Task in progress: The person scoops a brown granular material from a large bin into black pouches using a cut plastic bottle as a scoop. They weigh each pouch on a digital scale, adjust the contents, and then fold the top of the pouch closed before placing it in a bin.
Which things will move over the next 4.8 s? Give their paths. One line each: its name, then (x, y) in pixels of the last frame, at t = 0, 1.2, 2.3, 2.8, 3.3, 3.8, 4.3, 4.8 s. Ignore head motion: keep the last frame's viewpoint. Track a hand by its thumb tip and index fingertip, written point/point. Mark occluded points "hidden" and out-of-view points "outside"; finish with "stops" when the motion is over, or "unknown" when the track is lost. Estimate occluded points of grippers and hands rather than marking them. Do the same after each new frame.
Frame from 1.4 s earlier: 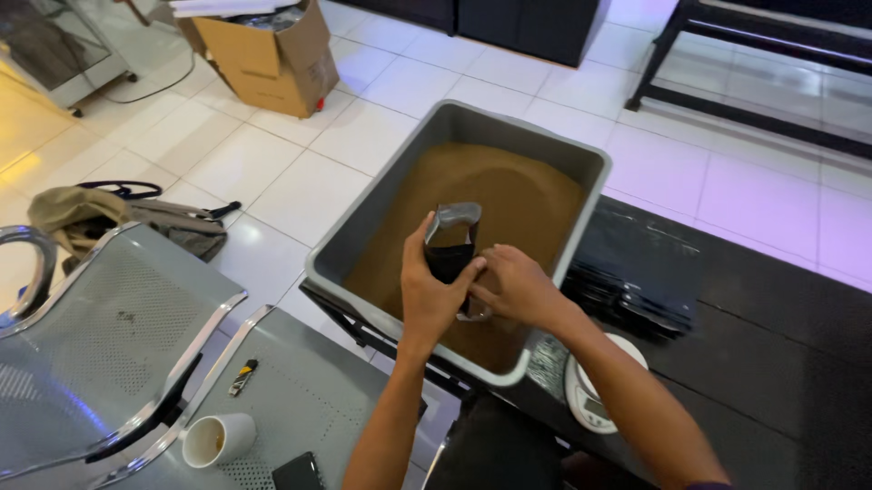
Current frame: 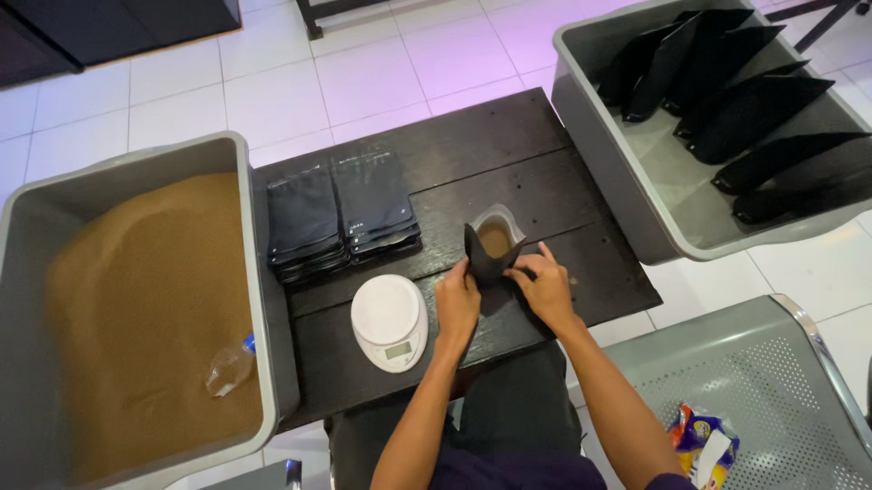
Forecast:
black stand-up pouch: (492, 252) (472, 236) (386, 297) (379, 294) (366, 282) (283, 307) (272, 316) (268, 322)
left hand: (466, 275)/(470, 258) (433, 262)/(435, 247) (332, 315)/(335, 301) (336, 317)/(328, 297) (331, 305)/(338, 297) (299, 317)/(307, 312) (303, 322)/(310, 318) (303, 324)/(310, 320)
right hand: (507, 271)/(509, 269) (495, 246)/(495, 244) (434, 268)/(425, 258) (428, 276)/(423, 266) (400, 296)/(401, 281) (338, 324)/(330, 262) (321, 330)/(300, 276) (318, 333)/(290, 279)

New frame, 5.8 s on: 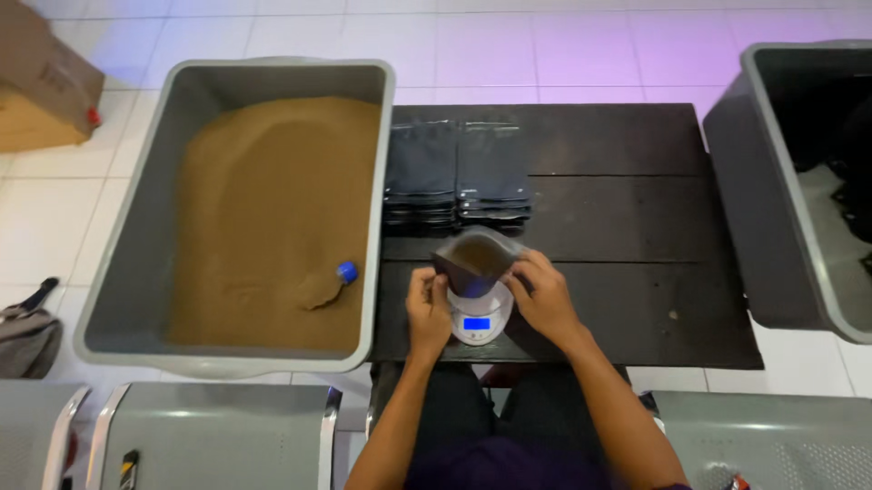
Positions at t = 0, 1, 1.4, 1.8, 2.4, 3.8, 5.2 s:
black stand-up pouch: (477, 264) (481, 274) (482, 272) (441, 248) (380, 257) (463, 252) (476, 270)
left hand: (437, 275)/(443, 277) (413, 274)/(418, 268) (454, 283)/(449, 270) (426, 266)/(435, 272) (413, 271)/(395, 257) (434, 271)/(438, 259) (440, 284)/(435, 265)
right hand: (504, 275)/(508, 275) (536, 269)/(528, 265) (505, 282)/(508, 281) (484, 292)/(491, 246) (440, 284)/(430, 218) (494, 264)/(490, 260) (502, 280)/(505, 268)

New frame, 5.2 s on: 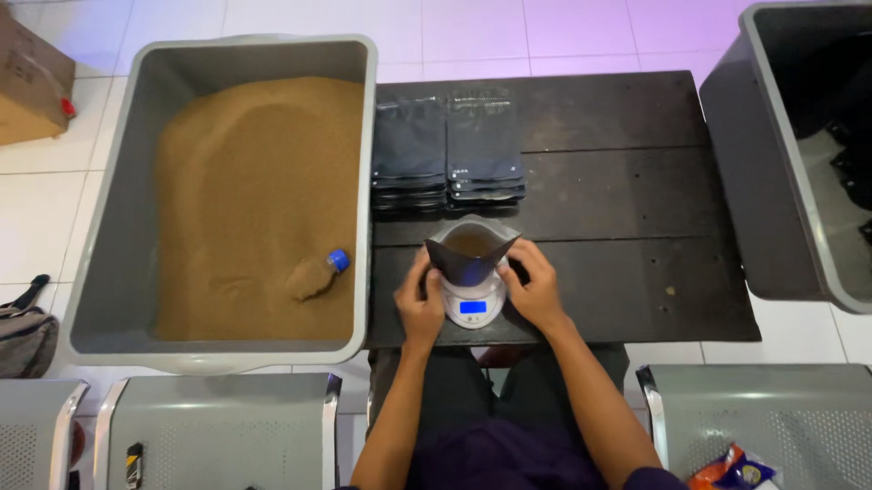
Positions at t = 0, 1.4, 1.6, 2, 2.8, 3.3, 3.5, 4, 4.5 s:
black stand-up pouch: (470, 255) (374, 229) (390, 228) (461, 237) (480, 250) (480, 250) (480, 250) (480, 250) (452, 227)
left hand: (434, 270)/(429, 251) (405, 255)/(390, 239) (402, 258)/(392, 246) (430, 255)/(430, 249) (412, 264)/(416, 254) (415, 262)/(420, 253) (415, 262)/(420, 253) (425, 261)/(423, 245) (432, 247)/(435, 245)
right hand: (497, 264)/(500, 251) (435, 259)/(436, 200) (461, 243)/(461, 217) (495, 249)/(493, 250) (545, 251)/(531, 243) (541, 251)/(530, 243) (538, 251)/(528, 244) (531, 252)/(524, 242) (492, 250)/(495, 234)

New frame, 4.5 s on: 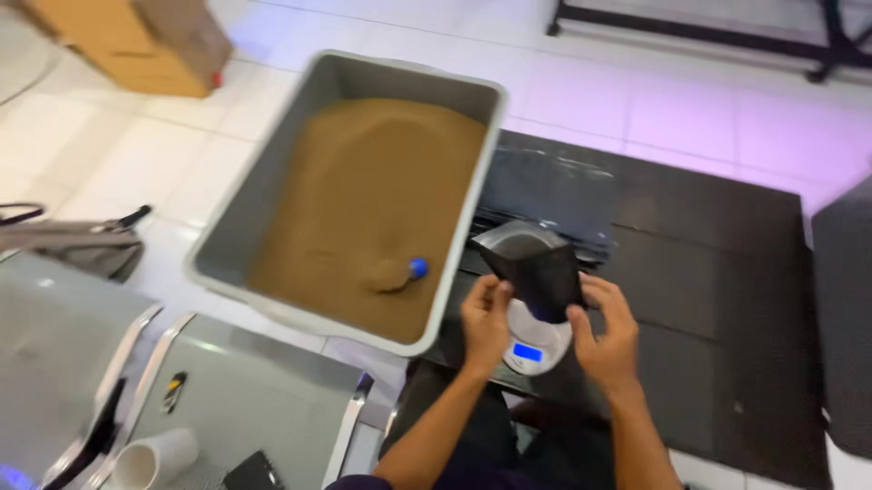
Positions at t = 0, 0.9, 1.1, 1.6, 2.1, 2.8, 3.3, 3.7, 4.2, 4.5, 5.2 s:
black stand-up pouch: (535, 271) (471, 253) (470, 255) (501, 265) (552, 311) (548, 308) (551, 309) (538, 275) (475, 251) (467, 253) (462, 257)
left hand: (506, 284)/(511, 283) (491, 277)/(480, 257) (492, 277)/(480, 258) (483, 287)/(483, 278) (514, 310)/(517, 298) (483, 295)/(487, 283) (504, 305)/(503, 284) (507, 290)/(512, 287) (483, 275)/(480, 261) (491, 277)/(481, 259) (493, 276)/(483, 258)
right hand: (572, 303)/(578, 289) (507, 290)/(511, 230) (505, 292)/(507, 231) (550, 292)/(549, 281) (586, 327)/(585, 323) (607, 321)/(600, 310) (594, 325)/(597, 314) (570, 310)/(579, 293) (522, 296)/(536, 233) (520, 289)/(520, 228) (519, 290)/(509, 232)

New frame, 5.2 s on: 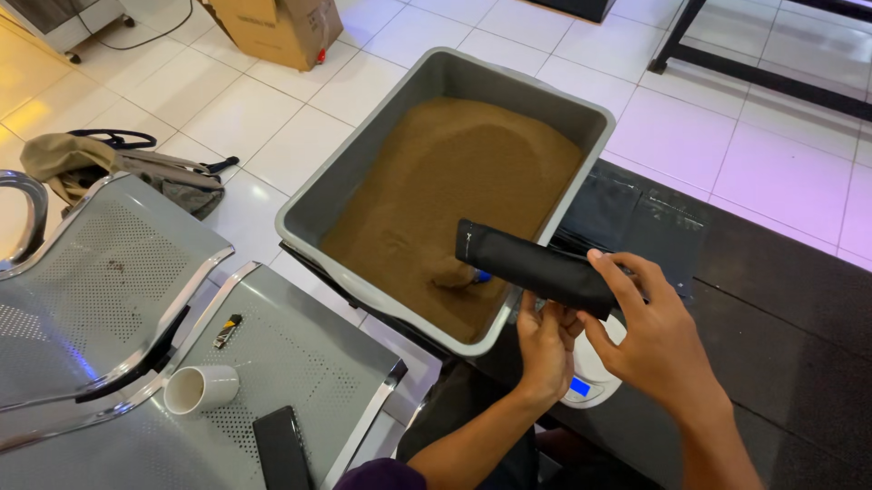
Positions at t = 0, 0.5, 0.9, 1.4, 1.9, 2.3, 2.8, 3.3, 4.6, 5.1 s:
black stand-up pouch: (535, 268) (540, 268) (561, 270) (610, 338) (607, 340) (607, 340) (610, 337) (704, 386) (744, 418) (750, 427)
left hand: (559, 293)/(552, 274) (555, 298)/(550, 275) (543, 298)/(549, 280) (571, 331)/(580, 321) (543, 302)/(561, 294) (547, 305)/(563, 297) (575, 322)/(577, 310) (680, 360)/(683, 354) (742, 422)/(762, 406) (754, 417)/(774, 419)
right hand: (589, 313)/(596, 253) (589, 319)/(604, 258) (612, 324)/(626, 292) (632, 357)/(635, 360) (679, 367)/(670, 352) (673, 367)/(666, 356) (658, 355)/(657, 347) (746, 404)/(743, 407) (740, 425)/(762, 425) (762, 426)/(774, 436)

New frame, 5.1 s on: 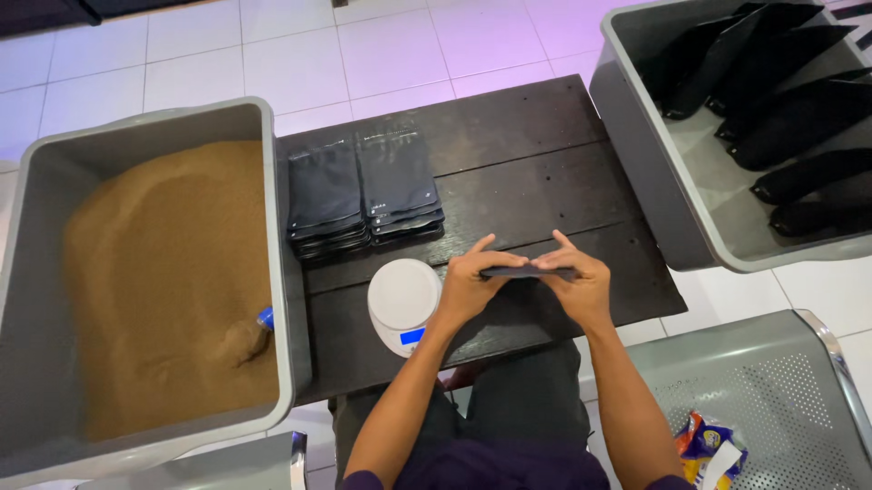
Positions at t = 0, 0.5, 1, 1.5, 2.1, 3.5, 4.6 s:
black stand-up pouch: (526, 274) (532, 281) (531, 277) (532, 277) (536, 272) (712, 117) hidden
left hand: (518, 268)/(525, 262) (525, 275)/(529, 270) (527, 273)/(529, 268) (528, 274)/(530, 270) (519, 276)/(529, 265) (741, 84)/(736, 84) (432, 228)/(434, 211)
right hand: (530, 267)/(539, 268) (530, 273)/(537, 270) (529, 273)/(532, 267) (530, 272)/(534, 269) (551, 267)/(550, 263) (694, 133)/(716, 99) (468, 209)/(458, 183)

